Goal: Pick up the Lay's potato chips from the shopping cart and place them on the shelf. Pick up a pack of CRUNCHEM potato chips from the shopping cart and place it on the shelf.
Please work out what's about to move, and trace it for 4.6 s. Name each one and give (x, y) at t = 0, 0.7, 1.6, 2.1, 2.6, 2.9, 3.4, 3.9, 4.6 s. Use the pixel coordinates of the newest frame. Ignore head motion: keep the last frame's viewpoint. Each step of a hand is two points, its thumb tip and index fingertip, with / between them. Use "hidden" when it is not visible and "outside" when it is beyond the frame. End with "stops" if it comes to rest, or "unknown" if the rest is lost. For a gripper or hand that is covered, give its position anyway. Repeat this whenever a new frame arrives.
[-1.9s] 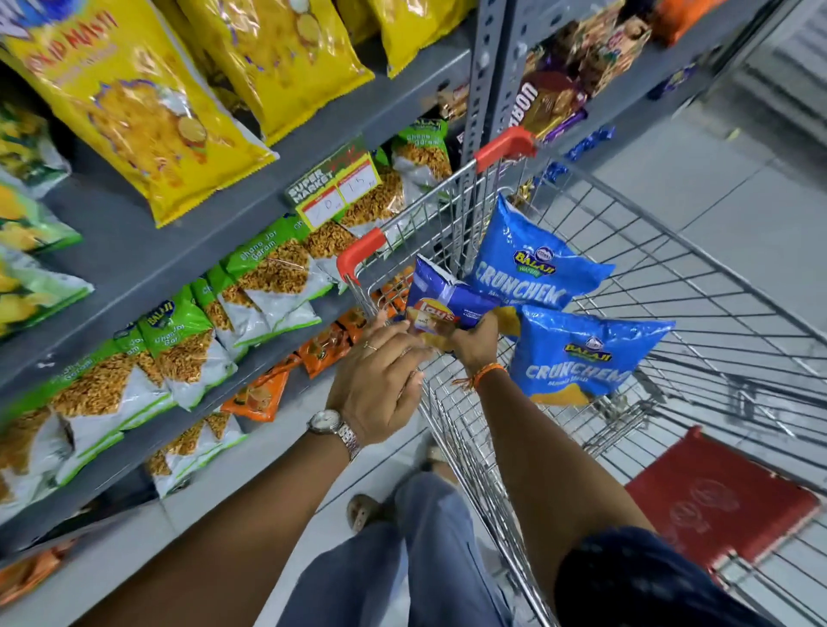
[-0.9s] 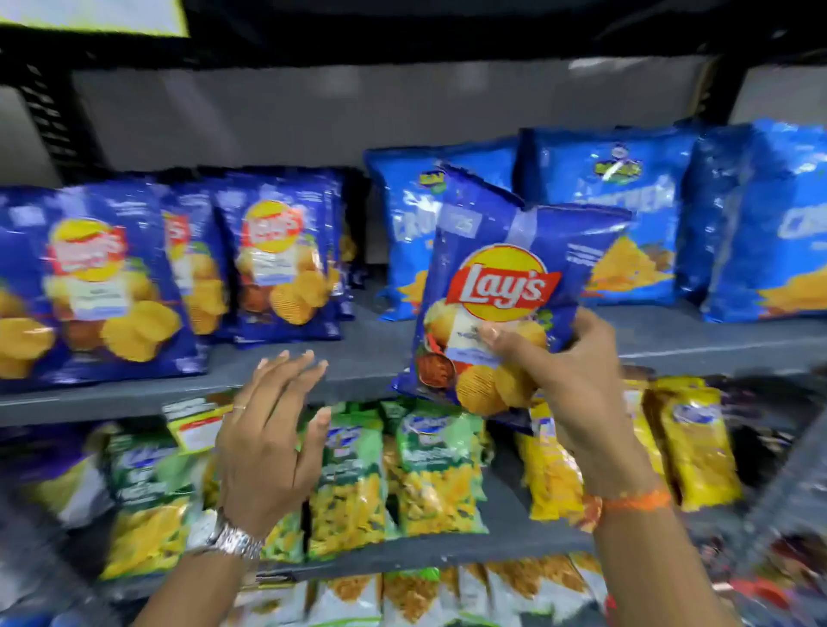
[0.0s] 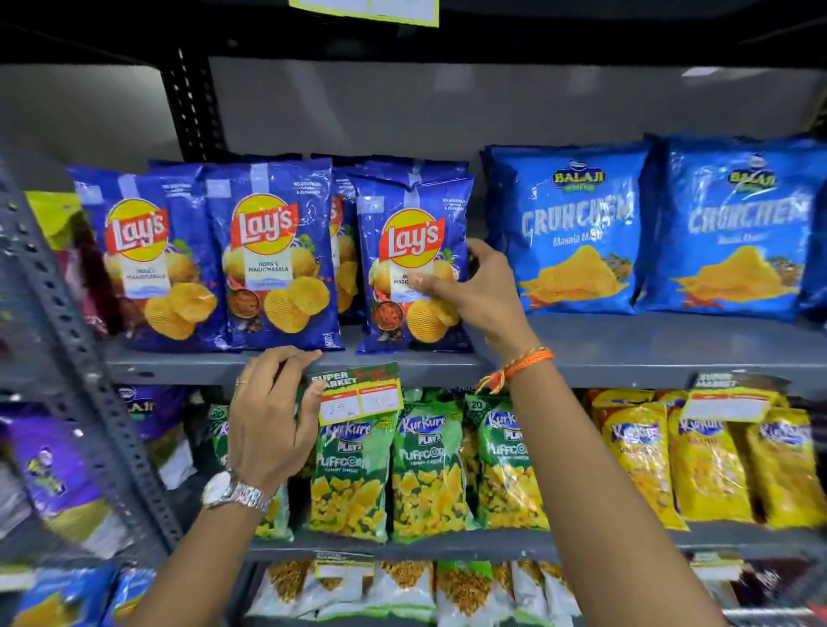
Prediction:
blue Balaji Crunchem chips bag: hidden hidden outside outside outside outside outside (803, 253) (790, 261)
left hand: (313, 374)/(312, 352) (559, 422)/(560, 399) outside unknown
right hand: (409, 278)/(437, 253) (681, 336)/(700, 325) outside outside outside outside outside outside outside

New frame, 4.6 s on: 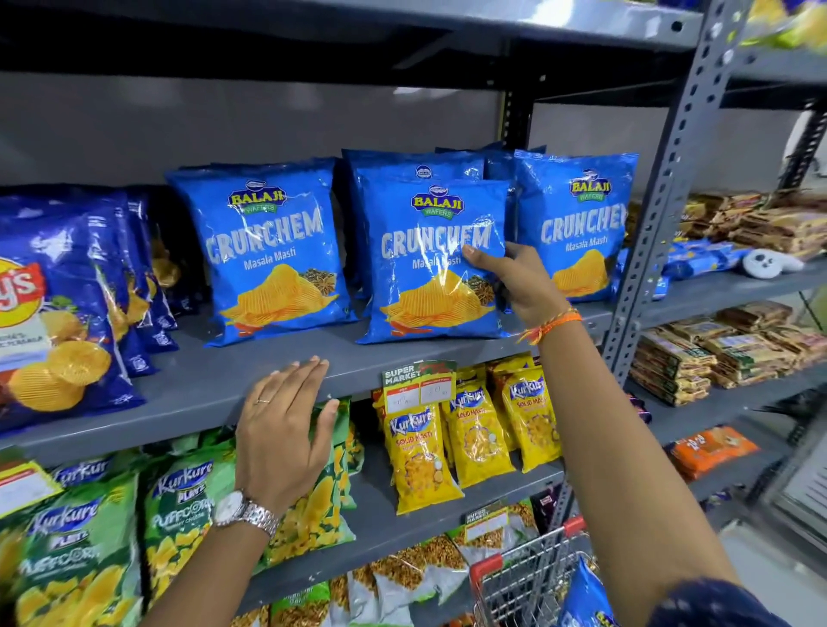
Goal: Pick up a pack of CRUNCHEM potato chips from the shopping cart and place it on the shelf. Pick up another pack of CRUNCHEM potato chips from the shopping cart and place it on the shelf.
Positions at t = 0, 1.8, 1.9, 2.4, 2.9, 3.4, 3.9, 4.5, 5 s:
blue Balaji Crunchem chips bag: (585, 601) outside outside (625, 603) (593, 391) (286, 265) (252, 273) stops
left hand: (330, 397)/(319, 365) outside outside outside (364, 453)/(368, 415) (180, 419)/(153, 389) (194, 423)/(180, 405) (297, 403)/(294, 370) (295, 398)/(295, 370)
right hand: (462, 248)/(475, 257) outside outside outside (574, 449)/(609, 391) (311, 299)/(345, 267) (276, 302)/(305, 273) (456, 251)/(503, 243) (445, 273)/(467, 242)

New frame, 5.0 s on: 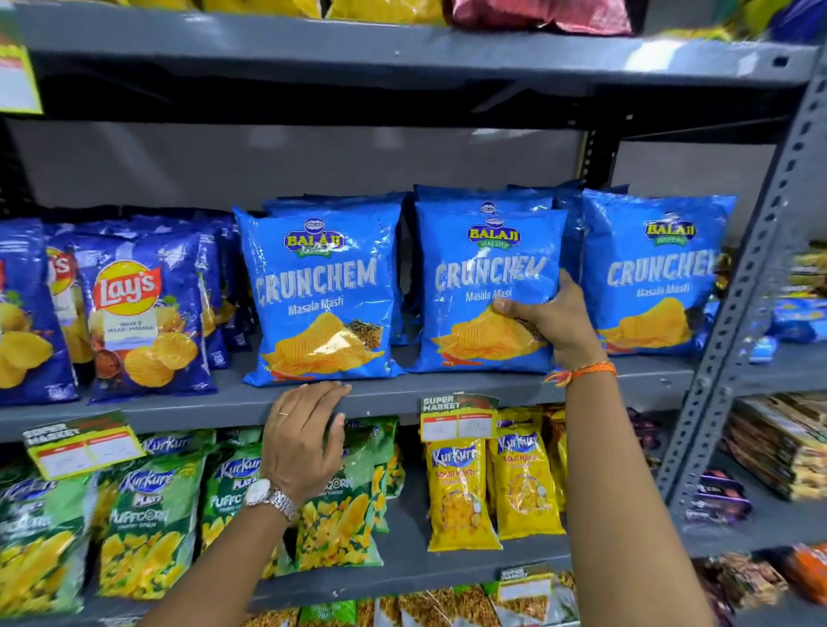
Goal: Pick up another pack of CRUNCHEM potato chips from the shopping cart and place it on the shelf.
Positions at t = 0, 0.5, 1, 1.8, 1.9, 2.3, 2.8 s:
left hand: (337, 410)/(341, 384) (336, 410)/(340, 384) (295, 429)/(292, 392) (255, 423)/(258, 388) (254, 424)/(257, 388) (255, 427)/(257, 389) (46, 428)/(52, 389)
right hand: (497, 307)/(525, 278) (501, 307)/(524, 274) (463, 285)/(517, 270) (338, 326)/(382, 285) (339, 326)/(385, 286) (331, 317)/(408, 275) (123, 356)/(201, 298)

